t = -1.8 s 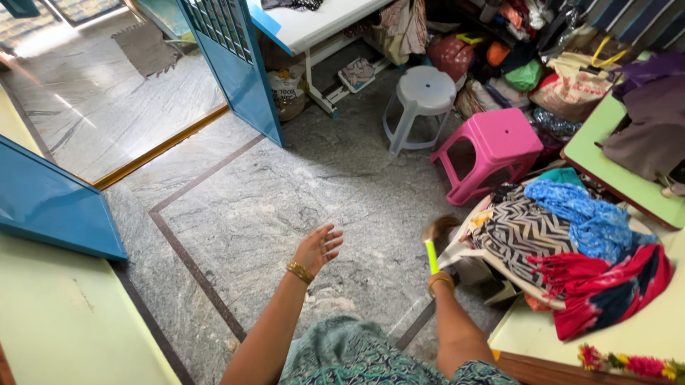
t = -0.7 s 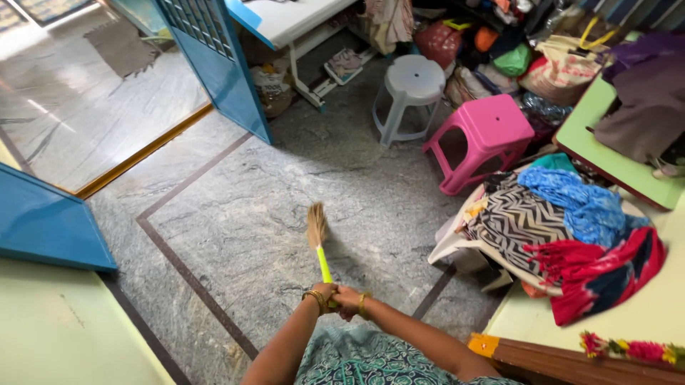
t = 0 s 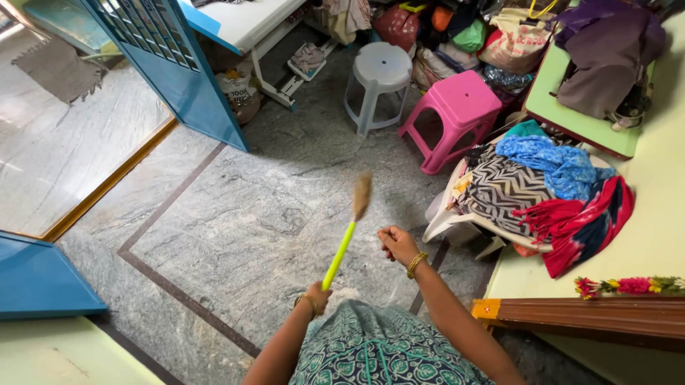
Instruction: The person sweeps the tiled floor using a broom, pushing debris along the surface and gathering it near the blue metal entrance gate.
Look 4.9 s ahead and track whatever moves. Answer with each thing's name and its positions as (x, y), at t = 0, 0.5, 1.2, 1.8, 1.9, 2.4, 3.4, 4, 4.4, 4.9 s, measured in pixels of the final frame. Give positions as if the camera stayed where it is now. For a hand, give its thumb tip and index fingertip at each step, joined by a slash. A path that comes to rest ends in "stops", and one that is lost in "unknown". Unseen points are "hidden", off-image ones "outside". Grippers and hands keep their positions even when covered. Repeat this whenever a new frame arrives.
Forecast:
grass broom with neon green handle: (348, 233) (271, 233) (298, 226) (253, 215) (224, 217) (269, 216) (243, 247) (368, 283) (395, 288) (318, 259)
left hand: (336, 288)/(331, 288) (275, 274)/(274, 278) (276, 272)/(276, 276) (255, 252)/(256, 256) (237, 250)/(239, 253) (261, 270)/(262, 276) (245, 287)/(250, 288) (342, 302)/(343, 308) (368, 326)/(367, 323) (306, 307)/(304, 316)
right hand: (381, 234)/(378, 237) (356, 231)/(354, 233) (330, 231)/(327, 232) (351, 244)/(350, 246) (347, 242)/(346, 244) (314, 237)/(313, 237) (340, 245)/(338, 248) (356, 257)/(355, 258) (380, 272)/(378, 272) (369, 271)/(367, 272)

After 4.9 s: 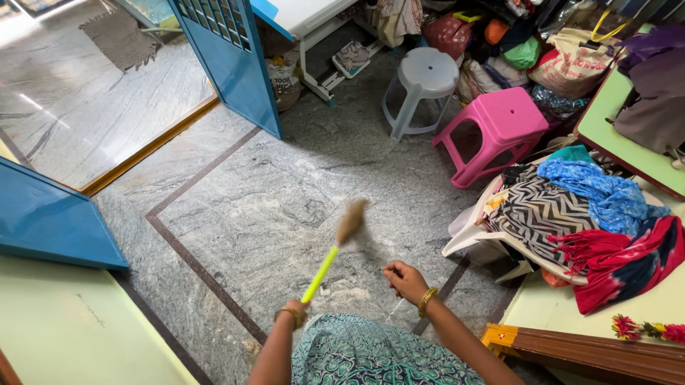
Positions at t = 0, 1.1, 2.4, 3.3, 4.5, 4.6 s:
grass broom with neon green handle: (333, 253) (389, 267) (326, 261) (287, 212) (271, 226) (295, 209)
left hand: (315, 298)/(311, 307) (364, 298)/(361, 304) (293, 288)/(293, 297) (304, 260)/(301, 256) (238, 260)/(240, 256) (237, 258)/(240, 255)
right hand: (386, 273)/(384, 274) (408, 293)/(406, 293) (326, 259)/(327, 260) (305, 255)/(307, 263) (299, 257)/(304, 257) (322, 246)/(327, 245)

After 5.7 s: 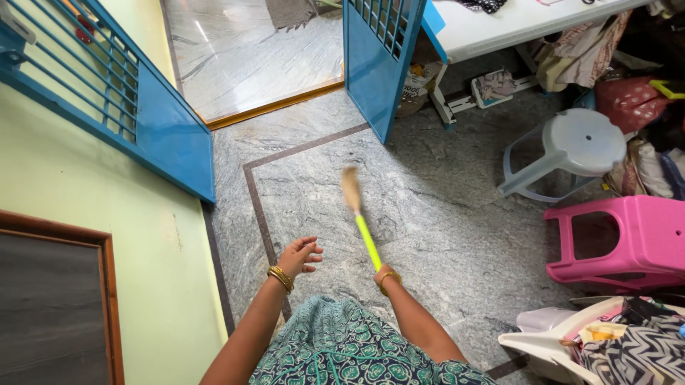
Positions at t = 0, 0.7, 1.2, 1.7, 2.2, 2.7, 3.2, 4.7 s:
grass broom with neon green handle: (361, 222) (452, 234) (384, 218) (352, 225) (392, 278) (345, 298) (368, 343) (336, 304)
left hand: (312, 245)/(314, 239) (304, 264)/(307, 260) (292, 291)/(295, 286) (283, 310)/(286, 304) (285, 380)/(289, 370) outside outside/(322, 381) outside
right hand: (375, 274)/(380, 270) (440, 273)/(444, 276) (383, 268)/(387, 268) (389, 273)/(400, 271) (400, 333)/(405, 328) (389, 339)/(401, 345) (404, 367)/(411, 369) (393, 314)/(391, 306)

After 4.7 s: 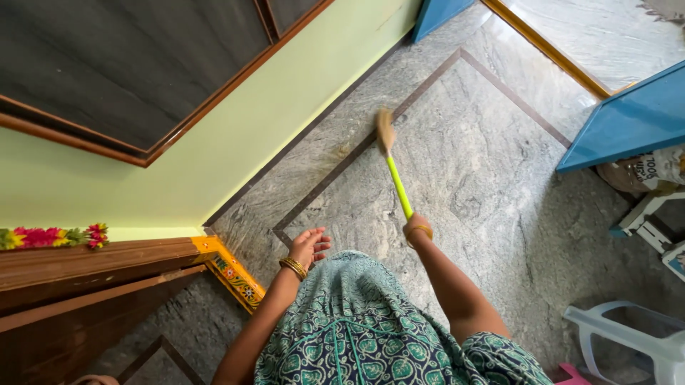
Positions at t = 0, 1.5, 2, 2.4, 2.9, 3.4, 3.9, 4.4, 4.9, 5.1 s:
grass broom with neon green handle: (393, 168) (271, 263) (250, 242) (314, 201) (265, 304) (333, 207) (306, 254) (341, 244) (333, 217) (274, 266)
left hand: (318, 233)/(323, 230) (247, 287)/(253, 280) (245, 291)/(250, 285) (246, 292)/(251, 286) (251, 291)/(257, 284) (247, 301)/(253, 293) (265, 292)/(269, 286) (272, 286)/(277, 280) stops
right hand: (405, 223)/(410, 221) (335, 298)/(340, 291) (328, 280)/(333, 271) (344, 257)/(357, 254) (326, 311)/(329, 303) (369, 251)/(380, 246) (370, 301)/(378, 296) (409, 282)/(416, 278) (366, 272)/(377, 270) (337, 298)/(347, 290)

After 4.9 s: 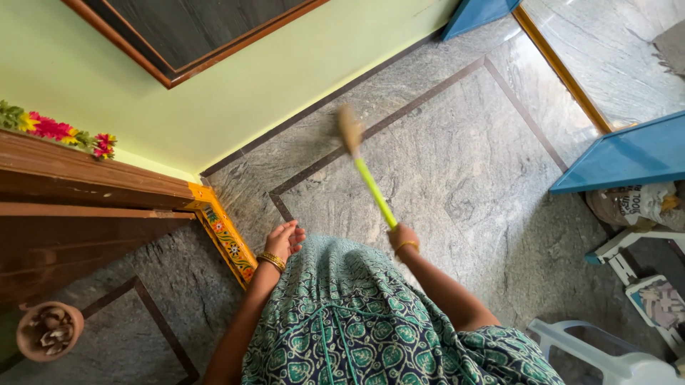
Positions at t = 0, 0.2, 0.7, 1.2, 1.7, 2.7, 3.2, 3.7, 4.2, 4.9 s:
grass broom with neon green handle: (364, 171) (297, 205) (329, 168) (367, 158) (283, 229) (283, 205) (300, 171) (389, 143) (311, 224) (425, 148)
left hand: (291, 226)/(296, 222) (293, 222)/(298, 218) (287, 212)/(293, 207) (280, 202)/(287, 198) (285, 193)/(292, 190) (254, 211)/(262, 207) (248, 209)/(256, 205) (265, 203)/(273, 200) (312, 190)/(318, 188) (333, 189)/(339, 188)
right hand: (385, 229)/(394, 229) (352, 248)/(362, 243) (371, 207)/(384, 204) (375, 221)/(388, 223) (340, 248)/(348, 242) (345, 254)/(350, 247) (365, 210)/(367, 208) (388, 202)/(394, 206) (379, 250)/(386, 248) (425, 202)/(435, 206)

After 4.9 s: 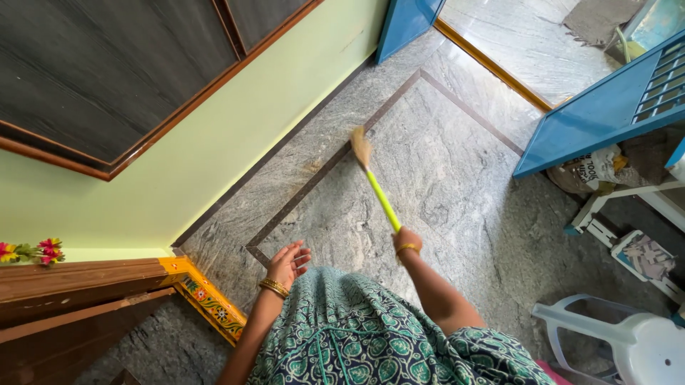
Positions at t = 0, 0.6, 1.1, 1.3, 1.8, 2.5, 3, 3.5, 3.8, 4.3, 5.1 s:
grass broom with neon green handle: (374, 181) (315, 241) (372, 157) (337, 161) (288, 201) (341, 121) (298, 191) (347, 137) (398, 95) (328, 189) (397, 113)
left hand: (294, 247)/(300, 243) (298, 226)/(304, 223) (283, 211)/(289, 208) (280, 189)/(287, 187) (273, 169)/(280, 167) (258, 162)/(265, 161) (287, 169)/(293, 169) (308, 164)/(313, 164) (314, 164)/(319, 165) (327, 155)/(332, 156) (326, 158)/(331, 159)
right hand: (389, 232)/(399, 233) (379, 260)/(385, 255) (383, 203)/(395, 206) (359, 217)/(372, 216) (349, 212)/(357, 212) (357, 174)/(368, 176) (349, 221)/(353, 220) (405, 164)/(406, 166) (411, 142)/(417, 144) (396, 215)/(400, 218) (399, 163)/(410, 165)

